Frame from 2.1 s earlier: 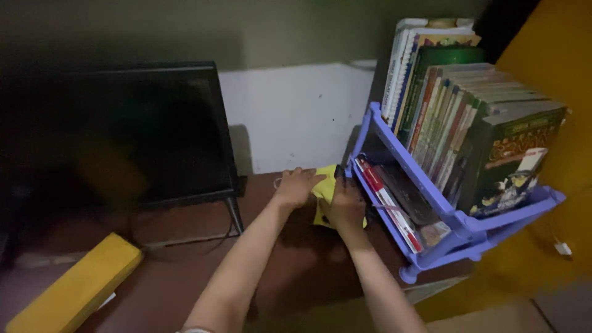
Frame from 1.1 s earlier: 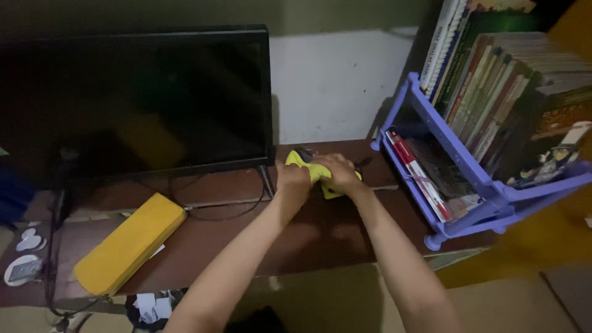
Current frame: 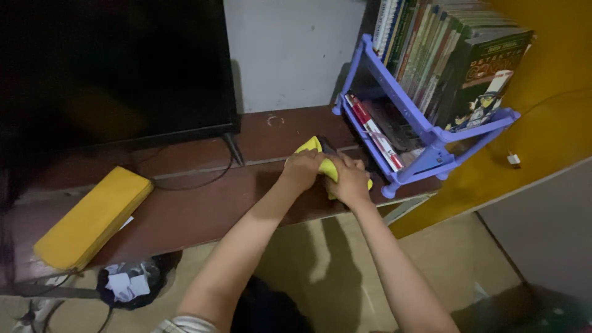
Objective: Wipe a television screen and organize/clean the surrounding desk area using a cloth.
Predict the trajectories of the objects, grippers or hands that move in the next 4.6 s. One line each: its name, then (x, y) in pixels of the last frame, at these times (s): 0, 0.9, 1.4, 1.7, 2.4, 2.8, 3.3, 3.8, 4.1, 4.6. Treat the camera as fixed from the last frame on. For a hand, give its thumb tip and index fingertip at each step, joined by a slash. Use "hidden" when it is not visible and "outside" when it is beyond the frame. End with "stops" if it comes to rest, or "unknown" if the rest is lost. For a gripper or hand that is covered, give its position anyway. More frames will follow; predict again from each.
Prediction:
yellow and dark grey cloth: (327, 166) (295, 180) (288, 205) (289, 214) (324, 155) (301, 124) (288, 115) (290, 130) (294, 146) (294, 163)
left hand: (315, 167)/(318, 160) (282, 184)/(289, 169) (275, 214)/(283, 196) (267, 225)/(278, 207) (299, 160)/(306, 141) (287, 134)/(288, 113) (279, 125)/(279, 110) (282, 137)/(283, 124) (286, 150)/(285, 144) (288, 167)/(288, 156)
right hand: (328, 181)/(328, 155) (299, 193)/(294, 170) (293, 219)/(286, 192) (293, 228)/(286, 201) (332, 164)/(325, 139) (312, 129)/(303, 111) (300, 126)/(289, 105) (305, 139)/(292, 121) (311, 153)/(296, 139) (312, 171)/(298, 158)

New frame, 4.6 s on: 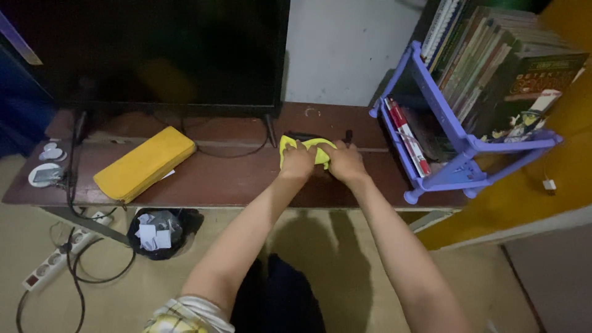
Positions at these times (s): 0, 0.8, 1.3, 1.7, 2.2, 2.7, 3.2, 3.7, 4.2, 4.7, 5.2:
yellow and dark grey cloth: (314, 151) (313, 185) (309, 209) (254, 191) (211, 135) (233, 149) (233, 138) (203, 137) (191, 138) (188, 140) (186, 155)
black USB cable: (229, 152) (229, 152) (229, 152) (229, 152) (229, 152) (209, 144) (194, 125) (165, 143) (151, 151) (161, 151) (164, 151)
left hand: (308, 155)/(310, 145) (305, 185)/(309, 171) (294, 207)/(305, 184) (246, 174)/(254, 158) (218, 149)/(225, 126) (218, 156)/(220, 154) (188, 134)/(195, 127) (158, 145)/(155, 135) (165, 154)/(152, 144) (171, 168)/(153, 137) (174, 165)/(156, 136)
right hand: (329, 159)/(319, 146) (333, 188)/(318, 172) (333, 212)/(315, 190) (285, 185)/(275, 160) (258, 148)/(250, 131) (262, 176)/(256, 130) (260, 146)/(254, 126) (229, 143)/(226, 126) (215, 148)/(201, 133) (217, 157)/(197, 142) (216, 174)/(193, 160)

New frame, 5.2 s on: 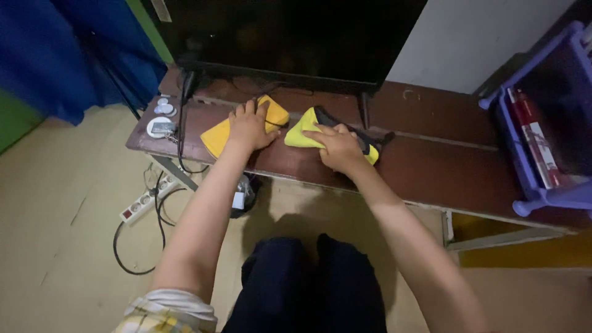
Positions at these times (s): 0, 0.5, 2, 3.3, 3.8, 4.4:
yellow and dark grey cloth: (324, 135) (300, 161) hidden hidden hidden hidden
black USB cable: (272, 118) (275, 118) (330, 71) (312, 85) (347, 104) (340, 97)
left hand: (278, 134)/(264, 101) (277, 131)/(267, 97) (317, 78)/(313, 83) (309, 58)/(321, 65) (341, 95)/(346, 130) (323, 68)/(318, 101)
right hand: (325, 152)/(304, 134) (301, 179)/(275, 165) (372, 69)/(364, 61) (334, 115)/(327, 105) (351, 83)/(355, 76) (358, 75)/(351, 94)

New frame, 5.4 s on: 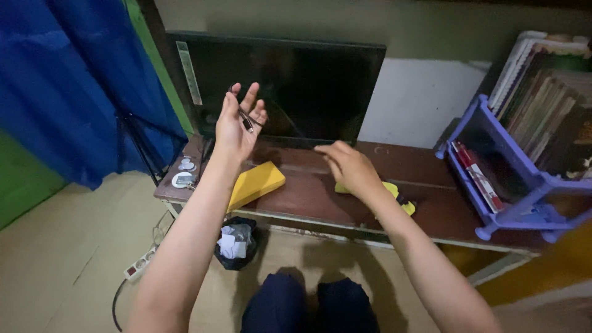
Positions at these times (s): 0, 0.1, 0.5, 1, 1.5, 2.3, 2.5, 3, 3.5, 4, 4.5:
black USB cable: (259, 117) (264, 126) (304, 163) (313, 177) (311, 169) (318, 158) (316, 159) (302, 150) (312, 150) (314, 155) (316, 158)
left hand: (227, 93)/(237, 86) (235, 98)/(245, 92) (301, 148)/(306, 148) (308, 162)/(312, 174) (295, 146)/(301, 156) (303, 145)/(307, 155) (304, 146)/(306, 154) (278, 137)/(285, 144) (290, 140)/(298, 146) (297, 155)/(302, 156) (293, 159)/(306, 156)
right hand: (327, 158)/(319, 145) (318, 170)/(307, 159) (311, 178)/(305, 171) (335, 158)/(332, 156) (329, 172)/(326, 167) (321, 172)/(322, 172) (320, 179)/(320, 164) (323, 172)/(327, 172) (332, 158)/(320, 156) (335, 156)/(331, 164) (328, 161)/(331, 169)

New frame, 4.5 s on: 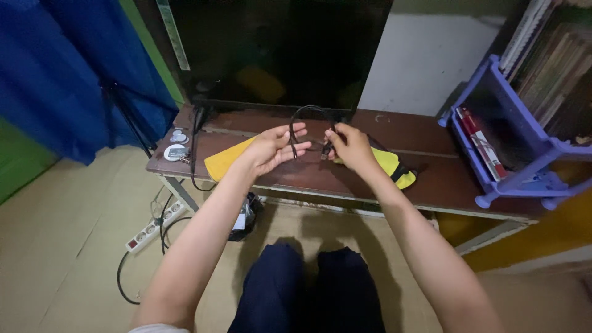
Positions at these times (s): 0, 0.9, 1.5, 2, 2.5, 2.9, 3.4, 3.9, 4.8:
black USB cable: (313, 129) (306, 129) (278, 134) (226, 166) (150, 222) (176, 183) (214, 146) (213, 149) (213, 172)
left hand: (288, 130)/(301, 127) (287, 125)/(281, 120) (261, 143)/(260, 134) (210, 169)/(206, 166) (126, 232)/(128, 229) (137, 221)/(142, 215) (191, 142)/(189, 148) (195, 147)/(189, 139) outside
right hand: (326, 132)/(329, 140) (320, 136)/(318, 147) (295, 134)/(294, 135) (248, 167)/(248, 159) (175, 214)/(174, 205) (199, 183)/(200, 174) (240, 147)/(240, 144) (246, 158)/(247, 147) (148, 266)/(143, 269)

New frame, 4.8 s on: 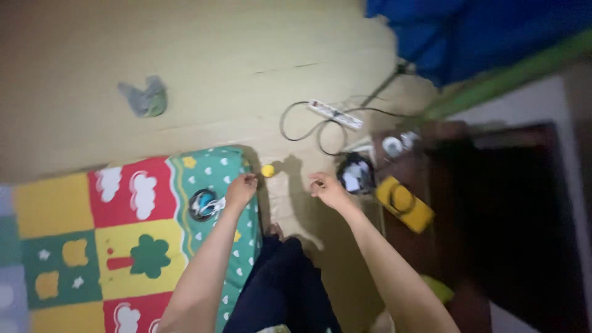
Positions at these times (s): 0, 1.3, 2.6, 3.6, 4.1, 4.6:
round bowl with white charger and blue item: (205, 205) (187, 199) (302, 219) (375, 325) outside outside
left hand: (256, 181)/(253, 177) (184, 205)/(170, 192) (297, 214)/(295, 199) (381, 320)/(383, 306) outside outside
right hand: (314, 184)/(311, 176) (215, 203)/(210, 193) (319, 215)/(329, 201) outside/(410, 328) outside outside

